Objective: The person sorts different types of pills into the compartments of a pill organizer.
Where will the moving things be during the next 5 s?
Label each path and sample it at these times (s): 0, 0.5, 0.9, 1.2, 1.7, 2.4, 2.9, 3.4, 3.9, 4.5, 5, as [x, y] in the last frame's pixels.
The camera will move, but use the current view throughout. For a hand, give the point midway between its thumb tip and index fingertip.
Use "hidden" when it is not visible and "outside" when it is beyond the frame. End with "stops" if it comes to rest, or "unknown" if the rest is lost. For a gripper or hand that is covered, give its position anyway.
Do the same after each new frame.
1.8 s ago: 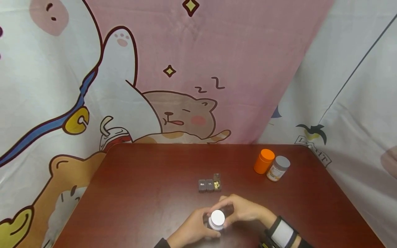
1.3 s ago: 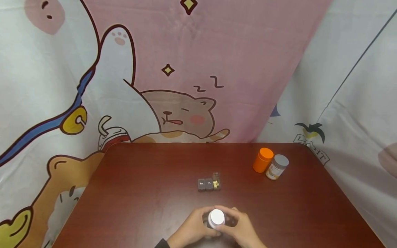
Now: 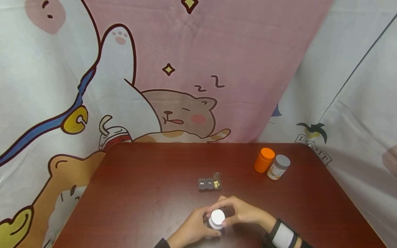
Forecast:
white pill bottle with dark label: [215, 222] [215, 222] [215, 222] [215, 222] [229, 195] [243, 164] stops
white bottle cap: [218, 217] [218, 217] [217, 217] [217, 217] [232, 188] [246, 157] stops
left hand: [219, 225] [221, 225] [222, 224] [222, 223] [211, 212] [206, 211] [205, 207] [207, 199] [206, 187] stops
right hand: [213, 221] [214, 220] [214, 219] [213, 219] [228, 189] [242, 158] [244, 158] [220, 173] [214, 177] [217, 194] [217, 196]

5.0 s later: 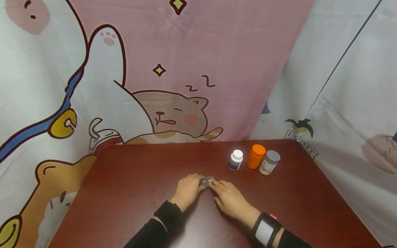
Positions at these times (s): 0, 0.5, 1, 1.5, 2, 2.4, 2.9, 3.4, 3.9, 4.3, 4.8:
left hand: [202, 185] [197, 186] [196, 187] [197, 187] [197, 187] [197, 187] [197, 187] [197, 186] [192, 188] [197, 199] [196, 204]
right hand: [211, 193] [211, 193] [204, 187] [202, 186] [204, 187] [201, 184] [201, 169] [203, 168] [239, 165] [270, 158] [273, 157]

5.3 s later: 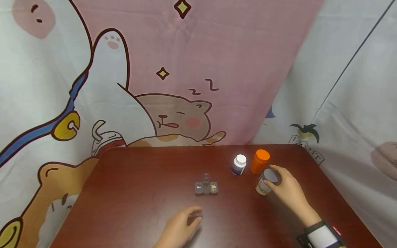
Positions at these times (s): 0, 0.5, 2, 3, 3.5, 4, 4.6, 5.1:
gray pill bottle with white label: [266, 185] [241, 206] [212, 223] stops
gray bottle cap with orange inside: [272, 176] [245, 198] [214, 216] stops
left hand: [201, 216] [209, 221] [216, 226] [216, 230] stops
right hand: [269, 176] [240, 200] [208, 219] [208, 223] [211, 220] [209, 221] [209, 224] [213, 219]

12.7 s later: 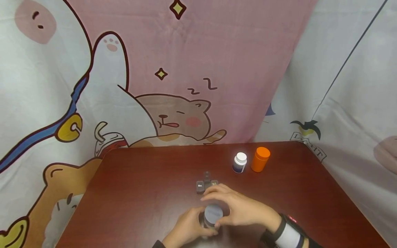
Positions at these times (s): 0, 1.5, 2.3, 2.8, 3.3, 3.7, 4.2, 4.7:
gray pill bottle with white label: [212, 221] [212, 219] [212, 219] [212, 219] [212, 219] [213, 220] [215, 212] [224, 188]
gray bottle cap with orange inside: [213, 214] [245, 197] [262, 204] [261, 206] [260, 205] [260, 205] [260, 205] hidden
right hand: [207, 218] [242, 197] [264, 209] [261, 208] [240, 207] [217, 219] [212, 217] [223, 192]

